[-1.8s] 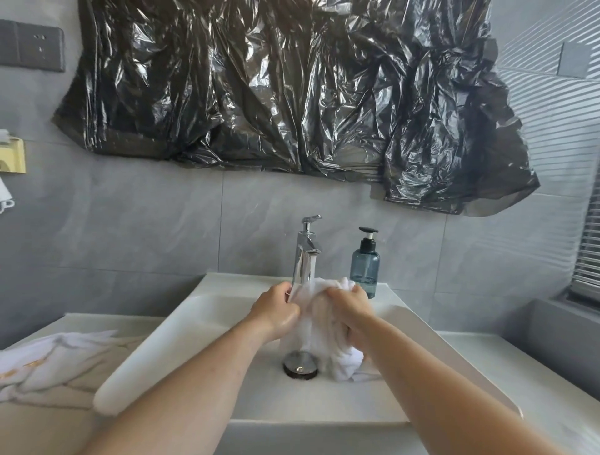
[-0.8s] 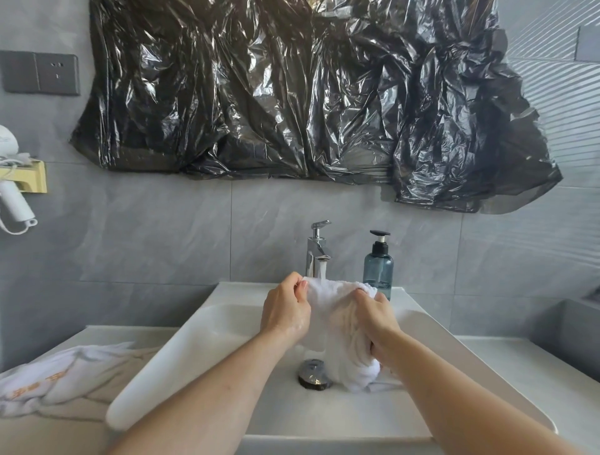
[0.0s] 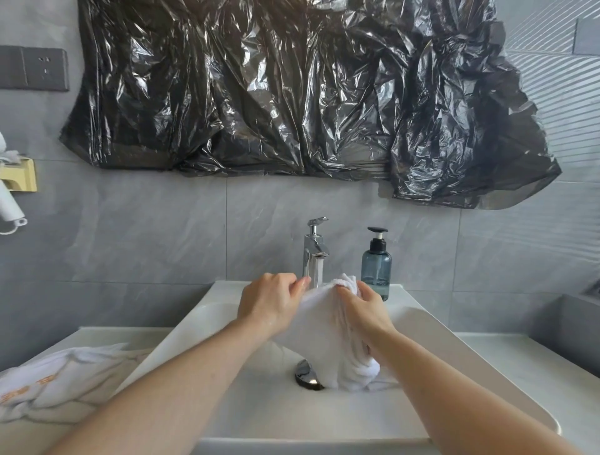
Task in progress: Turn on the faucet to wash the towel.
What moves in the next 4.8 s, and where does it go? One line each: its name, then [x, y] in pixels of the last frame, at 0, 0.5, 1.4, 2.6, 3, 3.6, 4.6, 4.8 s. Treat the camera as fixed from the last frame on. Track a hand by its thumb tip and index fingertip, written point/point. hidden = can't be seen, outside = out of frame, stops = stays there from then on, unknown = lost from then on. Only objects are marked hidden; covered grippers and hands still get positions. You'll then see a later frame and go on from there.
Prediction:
white towel with orange lettering: [330, 336] [327, 336] [323, 341] [317, 337] [325, 337] [315, 337] [307, 340] [312, 335]
left hand: [306, 275]/[286, 299] [301, 302]/[297, 309] [319, 304]/[313, 280] [290, 299]/[287, 284] [304, 291]/[307, 304] [272, 276]/[273, 297] [283, 269]/[281, 287] [266, 272]/[269, 288]
right hand: [342, 284]/[337, 285] [325, 287]/[318, 290] [329, 300]/[313, 294] [328, 291]/[316, 294] [326, 283]/[326, 295] [328, 286]/[325, 296] [322, 317]/[328, 328] [335, 290]/[341, 302]

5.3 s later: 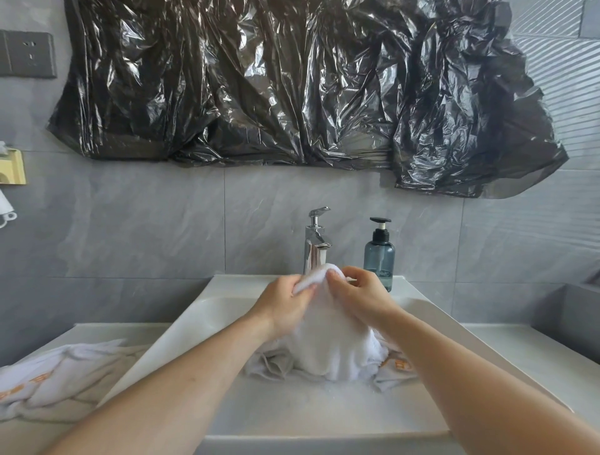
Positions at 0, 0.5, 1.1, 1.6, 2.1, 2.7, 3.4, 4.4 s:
white towel with orange lettering: [326, 336] [315, 330] [330, 340] [305, 332] [314, 330] [307, 333] [308, 326] [307, 327]
left hand: [318, 285]/[311, 302] [284, 259]/[266, 285] [334, 311]/[332, 295] [284, 260]/[275, 286] [283, 295]/[280, 288] [299, 276]/[295, 287] [273, 284]/[275, 298] [275, 269]/[275, 284]
right hand: [327, 268]/[329, 287] [337, 286]/[340, 302] [322, 271]/[326, 291] [327, 314]/[327, 319] [328, 288]/[322, 291] [316, 301]/[321, 315] [332, 282]/[325, 273] [331, 285]/[328, 294]

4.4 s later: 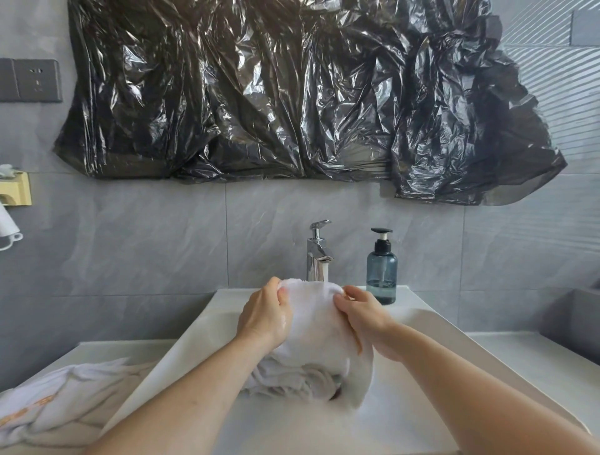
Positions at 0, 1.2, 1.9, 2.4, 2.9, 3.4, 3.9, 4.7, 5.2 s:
white towel with orange lettering: [311, 341] [301, 336] [305, 352] [316, 344] [313, 355] [320, 344] [310, 340] [308, 340] [316, 345]
left hand: [278, 284]/[278, 299] [281, 276]/[274, 309] [308, 295]/[318, 301] [311, 305]/[308, 313] [321, 293]/[301, 317] [308, 315]/[309, 313] [328, 302]/[304, 298] [307, 314]/[321, 309] [298, 316]/[295, 322]
right hand: [335, 298]/[331, 307] [337, 306]/[332, 308] [310, 336]/[318, 320] [338, 296]/[336, 304] [319, 322]/[328, 325] [337, 291]/[335, 309] [330, 301]/[333, 308] [332, 312]/[332, 300] [349, 289]/[345, 287]

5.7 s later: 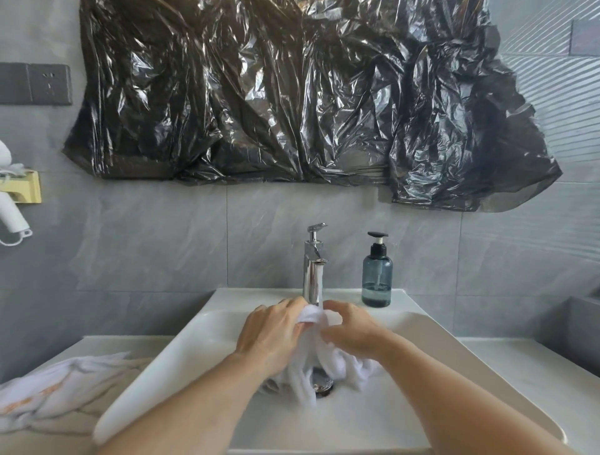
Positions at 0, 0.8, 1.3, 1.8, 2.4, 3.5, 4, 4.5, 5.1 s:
white towel with orange lettering: [314, 353] [323, 360] [331, 353] [326, 356] [334, 348] [325, 337] [335, 347] [326, 346] [330, 352]
left hand: [305, 312]/[306, 306] [287, 322]/[288, 319] [308, 334]/[298, 334] [285, 307]/[284, 313] [327, 362]/[317, 336] [308, 301]/[315, 308] [313, 330]/[312, 336] [317, 296]/[303, 316] [306, 293]/[308, 303]
right hand: [328, 331]/[314, 319] [301, 306]/[315, 302] [336, 278]/[348, 307] [299, 333]/[314, 303] [325, 287]/[325, 293] [333, 308]/[326, 293] [341, 299]/[346, 308] [338, 296]/[332, 310] [310, 331]/[321, 330]

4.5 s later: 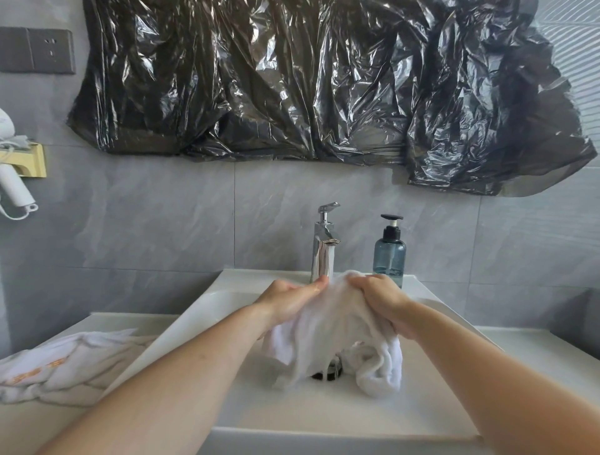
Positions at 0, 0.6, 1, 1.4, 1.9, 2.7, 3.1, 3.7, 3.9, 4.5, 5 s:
white towel with orange lettering: [336, 328] [340, 334] [359, 321] [344, 321] [344, 318] [335, 316] [344, 327] [332, 329] [327, 321] [352, 331] [340, 327]
left hand: [328, 277]/[313, 298] [316, 274]/[318, 284] [337, 298]/[325, 312] [306, 292]/[314, 281] [313, 274]/[318, 284] [301, 257]/[303, 277] [300, 295]/[304, 264] [331, 273]/[320, 289] [304, 260]/[295, 287] [342, 316]/[325, 284] [291, 277]/[298, 286]
right hand: [350, 278]/[343, 292] [321, 312]/[331, 312] [356, 268]/[352, 273] [352, 268]/[346, 276] [354, 266]/[349, 271] [345, 269]/[336, 287] [341, 270]/[329, 287] [327, 274]/[329, 288] [322, 310]/[334, 310] [341, 265]/[329, 279] [334, 315]/[344, 313]

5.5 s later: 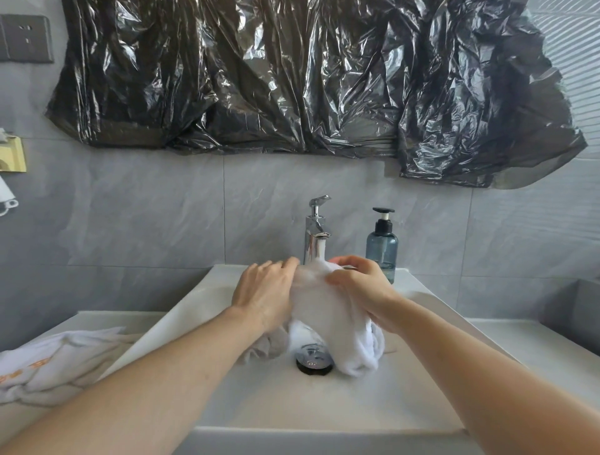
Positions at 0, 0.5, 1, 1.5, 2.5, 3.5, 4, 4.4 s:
white towel with orange lettering: [326, 317] [332, 322] [313, 315] [324, 311] [320, 303] [309, 317] [313, 316] [299, 305]
left hand: [277, 286]/[294, 263] [318, 309]/[312, 283] [269, 271]/[268, 281] [309, 286]/[305, 290] [291, 283]/[286, 293] [280, 280]/[285, 288] [299, 276]/[291, 285] [287, 253]/[271, 280]
right hand: [329, 282]/[325, 270] [325, 274]/[328, 268] [326, 294]/[325, 303] [325, 277]/[320, 280] [326, 284]/[321, 279] [328, 283]/[321, 279] [324, 287]/[319, 289] [319, 279]/[325, 295]

